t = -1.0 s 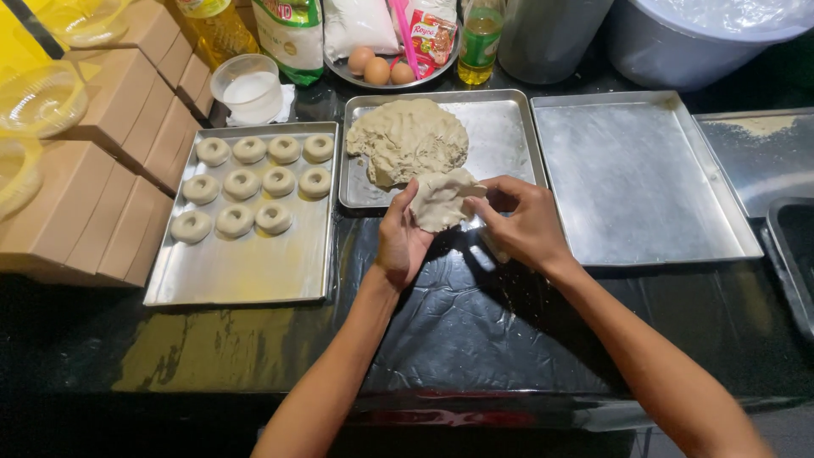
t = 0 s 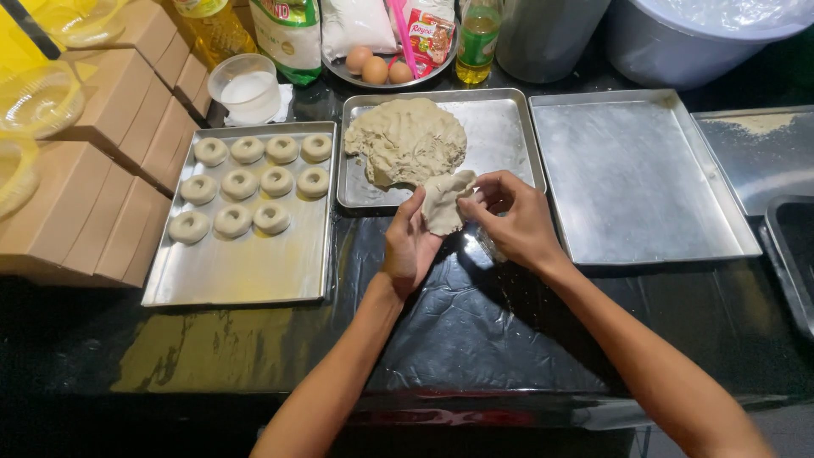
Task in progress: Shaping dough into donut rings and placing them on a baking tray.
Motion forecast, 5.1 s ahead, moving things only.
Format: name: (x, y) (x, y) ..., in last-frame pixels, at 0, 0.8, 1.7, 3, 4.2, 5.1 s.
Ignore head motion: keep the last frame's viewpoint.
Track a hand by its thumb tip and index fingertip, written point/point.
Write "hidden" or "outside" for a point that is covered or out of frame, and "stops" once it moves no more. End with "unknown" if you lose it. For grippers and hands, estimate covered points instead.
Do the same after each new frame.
small piece of dough: (445, 202) (446, 204) (448, 222) (452, 226) (437, 227) (426, 231)
left hand: (416, 187)/(461, 176) (414, 189)/(461, 178) (427, 188)/(474, 189) (445, 192)/(473, 208) (435, 188)/(456, 213) (403, 183)/(434, 210)
right hand: (464, 203)/(470, 187) (450, 219)/(459, 187) (455, 225)/(458, 186) (459, 230)/(449, 212) (468, 213)/(465, 178) (453, 227)/(449, 192)

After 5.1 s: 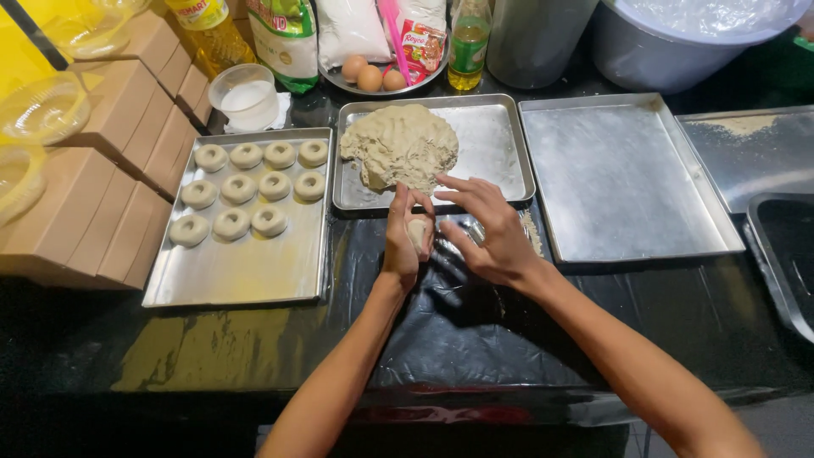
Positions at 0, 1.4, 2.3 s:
small piece of dough: (418, 233) (469, 207) (464, 213)
left hand: (396, 187)/(426, 213) (412, 185)/(444, 180) (413, 186)/(444, 179)
right hand: (443, 228)/(439, 194) (449, 208)/(443, 203) (445, 216)/(427, 203)

